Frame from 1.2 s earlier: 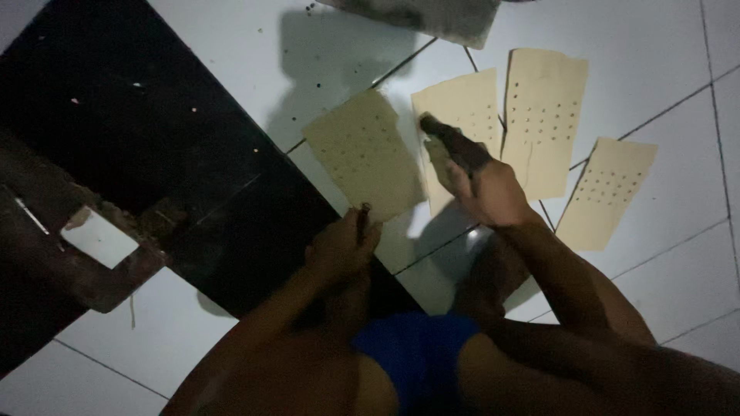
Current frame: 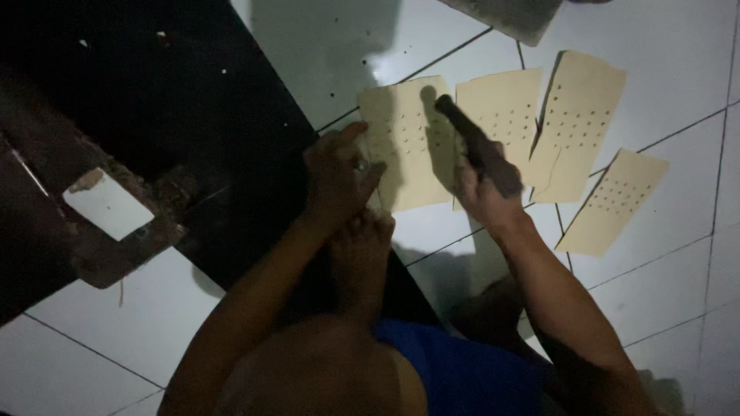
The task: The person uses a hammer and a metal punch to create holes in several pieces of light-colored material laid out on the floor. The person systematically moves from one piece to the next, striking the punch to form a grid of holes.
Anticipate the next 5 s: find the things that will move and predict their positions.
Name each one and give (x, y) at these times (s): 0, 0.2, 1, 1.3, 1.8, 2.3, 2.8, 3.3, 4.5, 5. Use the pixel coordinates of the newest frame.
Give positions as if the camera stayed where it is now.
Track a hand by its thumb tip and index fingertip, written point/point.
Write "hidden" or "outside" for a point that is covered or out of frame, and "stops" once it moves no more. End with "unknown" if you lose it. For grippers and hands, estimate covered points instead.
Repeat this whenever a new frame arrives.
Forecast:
dark hammer: (474, 140) (462, 124) (479, 170) (469, 181) (459, 155) (449, 141) (447, 168) (452, 190) (419, 142) (412, 165)
metal hole punch: (360, 169) (360, 170) (366, 169) (367, 167) (371, 166) (370, 170) (376, 172) stops
left hand: (384, 169)/(366, 132) (383, 167)/(365, 135) (386, 168)/(368, 133) (386, 166)/(367, 136) (389, 167)/(369, 152) (388, 170)/(372, 133) (390, 171)/(374, 144) (391, 173)/(372, 165) (391, 174)/(373, 153) (392, 171)/(369, 156)
right hand: (463, 154)/(464, 127) (454, 151)/(460, 144) (470, 189)/(481, 170) (459, 195)/(469, 176) (452, 173)/(456, 145) (441, 161)/(448, 136) (440, 182)/(440, 146) (437, 195)/(443, 170) (417, 164)/(419, 134) (414, 182)/(425, 157)

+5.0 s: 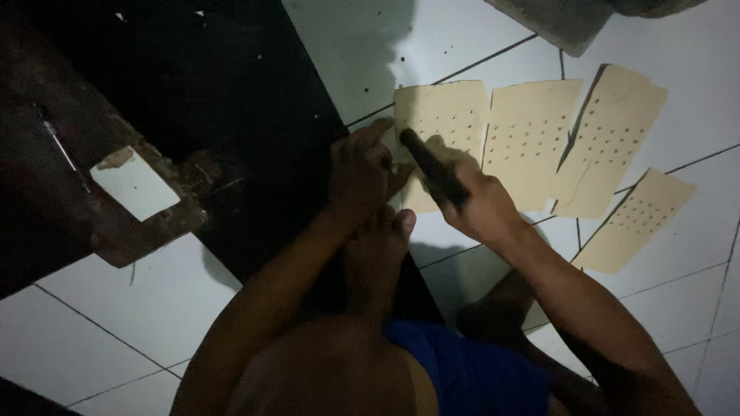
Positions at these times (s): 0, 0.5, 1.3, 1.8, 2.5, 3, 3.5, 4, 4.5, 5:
dark hammer: (432, 165) (428, 188) (429, 149) (499, 180) (496, 175) (490, 167) (451, 142) (403, 126) (376, 105) (374, 93)
metal hole punch: (391, 169) hidden hidden hidden outside stops
red-handled scissors: hidden hidden hidden outside outside outside outside (26, 104) (20, 86) (14, 82)
left hand: (411, 169)/(389, 153) (412, 177)/(388, 171) (372, 106)/(370, 98) unknown
right hand: (432, 183)/(445, 158) (442, 196)/(438, 178) (438, 173)/(446, 153) (494, 205)/(508, 191) (490, 199)/(492, 192) (484, 190)/(478, 169) (459, 170)/(469, 148) (416, 147)/(427, 124) (393, 129)/(396, 114) (397, 134)/(398, 108)

